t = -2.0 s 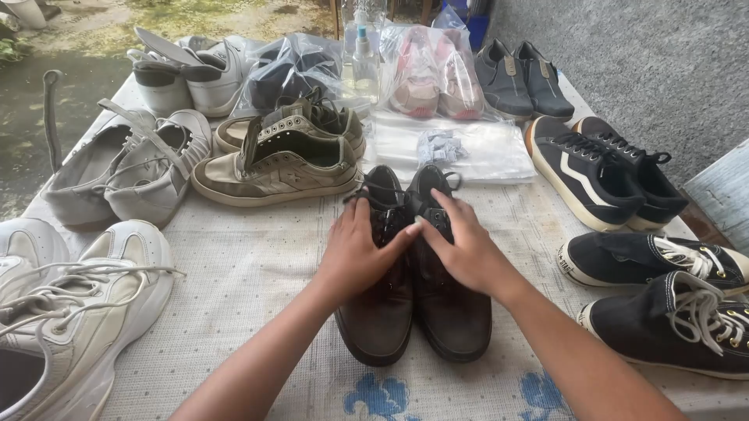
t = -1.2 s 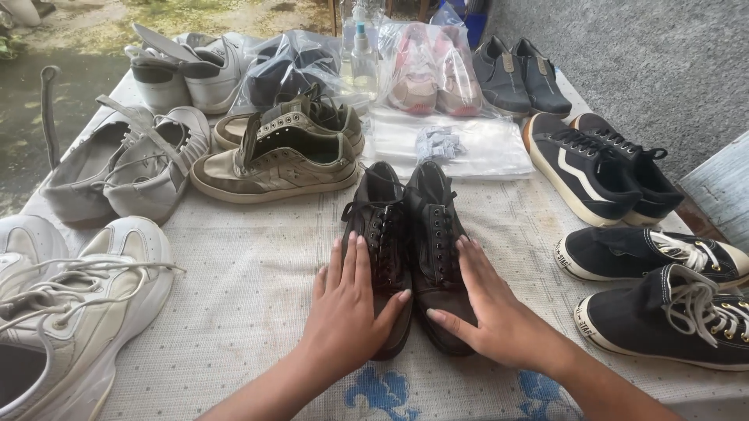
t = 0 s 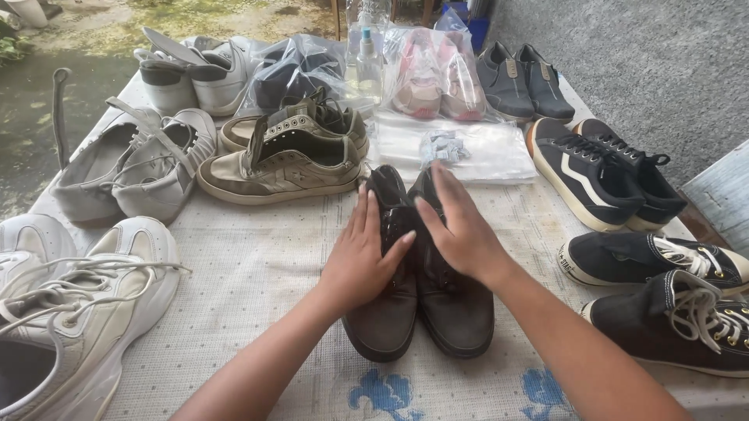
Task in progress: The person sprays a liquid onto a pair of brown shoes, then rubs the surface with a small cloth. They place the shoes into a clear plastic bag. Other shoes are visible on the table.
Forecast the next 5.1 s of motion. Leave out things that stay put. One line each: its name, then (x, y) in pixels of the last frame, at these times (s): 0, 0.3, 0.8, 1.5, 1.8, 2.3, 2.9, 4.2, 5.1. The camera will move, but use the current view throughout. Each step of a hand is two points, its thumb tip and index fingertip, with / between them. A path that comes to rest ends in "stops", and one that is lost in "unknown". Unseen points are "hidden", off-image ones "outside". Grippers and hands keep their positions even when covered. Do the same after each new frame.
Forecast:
left hand: (415, 235)/(373, 198) (408, 291)/(363, 239) (423, 269)/(369, 219) (423, 286)/(363, 237) (415, 298)/(363, 251) (417, 212)/(369, 169) (422, 273)/(364, 225) (420, 304)/(369, 238) (415, 221)/(366, 176)
right hand: (416, 196)/(428, 165) (437, 275)/(464, 227) (427, 272)/(455, 219) (425, 293)/(466, 239) (437, 319)/(470, 256) (425, 223)/(458, 183) (423, 283)/(467, 228) (446, 308)/(475, 258) (426, 217)/(449, 182)

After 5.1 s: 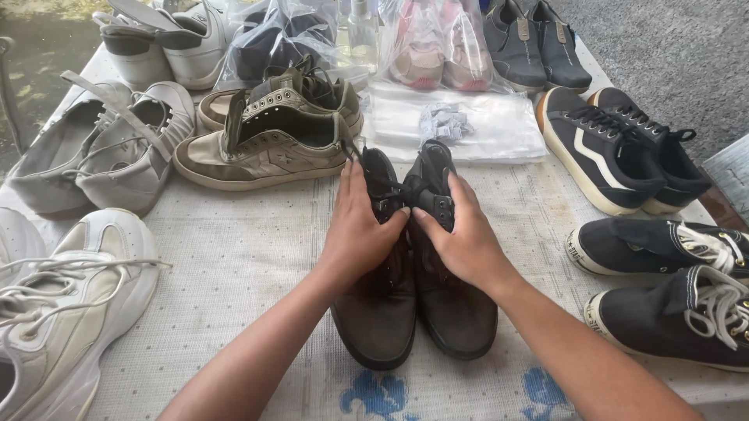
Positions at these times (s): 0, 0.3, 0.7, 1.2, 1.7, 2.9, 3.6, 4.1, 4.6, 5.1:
clear spray bottle with blue nozzle: (359, 39) (359, 39) (359, 39) (359, 39) (388, 14) (498, 156) (498, 199) (497, 202) (496, 207) (490, 154)
left hand: (408, 213)/(354, 162) (402, 184)/(348, 135) (388, 111)/(353, 75) (388, 112)/(357, 77) (371, 90)/(356, 74) (436, 219)/(431, 185) (421, 198)/(434, 191) (424, 201)/(434, 195) (447, 216)/(431, 198) (449, 243)/(440, 197)
right hand: (421, 210)/(447, 168) (409, 156)/(430, 135) (375, 78)/(391, 70) (351, 21)/outside (361, 15)/outside (480, 183)/(462, 113) (469, 203)/(467, 135) (480, 214)/(476, 124) (457, 226)/(457, 176) (470, 181)/(443, 125)

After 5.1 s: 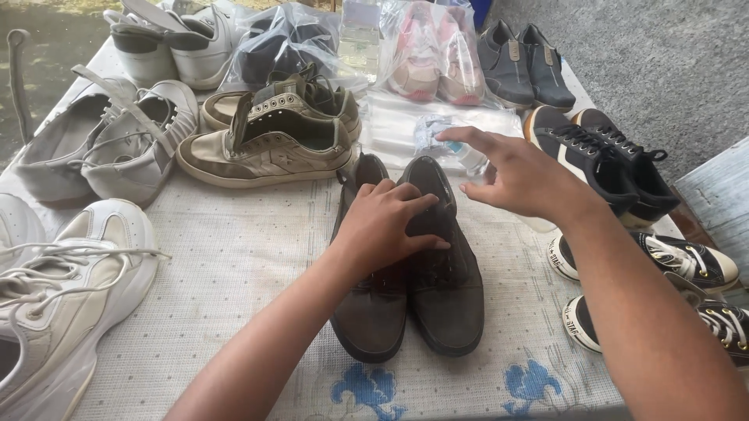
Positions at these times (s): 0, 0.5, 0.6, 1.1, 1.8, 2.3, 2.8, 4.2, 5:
clear spray bottle with blue nozzle: (482, 166) (474, 167) (477, 171) (504, 214) (526, 313) (531, 305) (463, 274) (421, 184) (417, 198)
left hand: (442, 247)/(435, 204) (441, 248)/(433, 202) (440, 247)/(432, 201) (453, 275)/(457, 233) (428, 225)/(434, 203) (398, 250)/(363, 192) (329, 253)/(350, 231) (376, 238)/(376, 209) (349, 223)/(355, 184)
right hand: (463, 190)/(440, 137) (463, 190)/(434, 148) (468, 191)/(443, 155) (467, 222)/(449, 168) (504, 312)/(489, 283) (504, 312)/(496, 280) (414, 285)/(417, 239) (399, 198)/(374, 158) (393, 209)/(363, 162)

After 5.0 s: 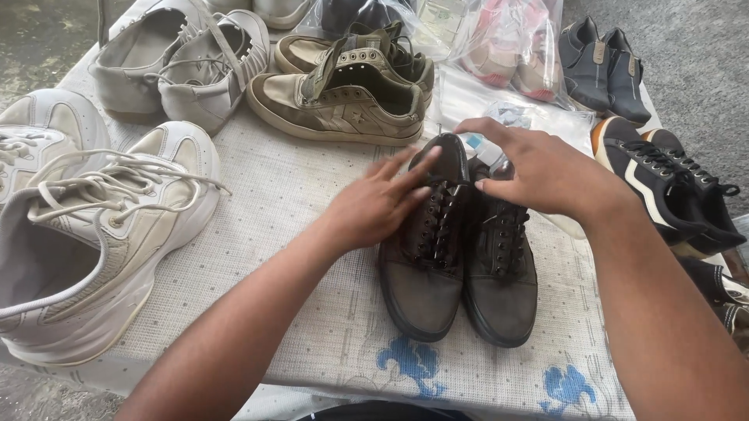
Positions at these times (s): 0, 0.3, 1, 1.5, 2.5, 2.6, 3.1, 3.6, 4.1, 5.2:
dark brown lace-up shoe: (426, 240) (427, 237) (430, 237) (429, 237) (431, 207) (433, 207) (433, 202) (431, 217) (428, 239) (432, 244)
clear spray bottle with blue nozzle: (520, 180) (522, 232) (511, 259) (553, 178) outside outside (444, 12) stops
left hand: (428, 194)/(439, 154) (425, 229)/(425, 173) (414, 220)/(425, 176) (439, 210)/(422, 154) (463, 165)/(450, 114) (463, 164)/(449, 115) (465, 161)/(450, 113) (469, 154)/(438, 105) (486, 180)/(468, 130) (483, 225)/(470, 163)
right hand: (481, 187)/(458, 132) (490, 257)/(471, 206) (485, 272)/(470, 234) (530, 173)/(536, 160) outside outside (438, 9)/outside (472, 55)/(463, 54) (464, 151)/(468, 130) (485, 220)/(524, 164)

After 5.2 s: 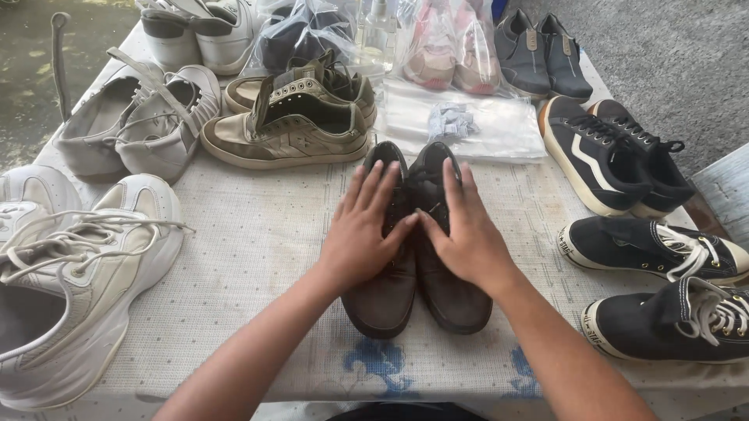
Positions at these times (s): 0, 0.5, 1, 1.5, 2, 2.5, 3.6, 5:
clear bag of small sachets: (452, 123) (452, 123) (452, 123) (452, 123) (422, 101) (420, 128) (408, 120) (409, 125)
left hand: (417, 220)/(397, 166) (402, 208)/(361, 181) (431, 130)/(420, 100) (421, 125)/(413, 120) (391, 132)/(400, 87) (412, 129)/(412, 113) (382, 99)/(379, 124) (413, 135)/(400, 116)
right hand: (422, 215)/(447, 158) (432, 208)/(456, 155) (494, 110)/(510, 101) (477, 105)/(495, 72) (461, 55)/(464, 41) (448, 109)/(457, 95) (421, 118)/(425, 137) (433, 118)/(441, 131)

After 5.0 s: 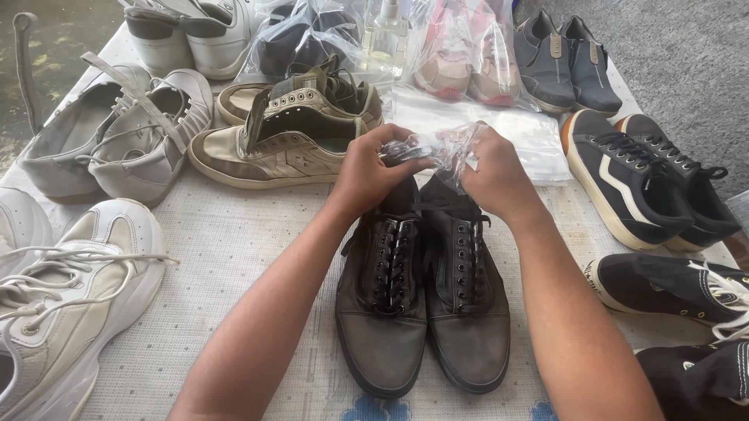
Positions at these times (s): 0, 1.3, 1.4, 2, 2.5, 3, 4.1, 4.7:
clear bag of small sachets: (424, 150) (408, 145) stops
small white sachet: hidden (443, 195) (445, 211) (426, 231) (435, 242) (428, 239) (463, 221) (499, 172)
left hand: (429, 164)/(415, 142) (431, 186)/(431, 199) (432, 210)/(435, 214) (413, 232)/(414, 216) (425, 246)/(420, 235) (427, 244)/(422, 235) (421, 233)/(419, 216) (446, 207)/(452, 193)
right hand: (452, 146)/(460, 160) (458, 179)/(450, 202) (457, 200)/(443, 218) (438, 250)/(437, 241) (422, 243)/(415, 239) (440, 239)/(435, 240) (487, 212)/(472, 227) (508, 172)/(502, 157)

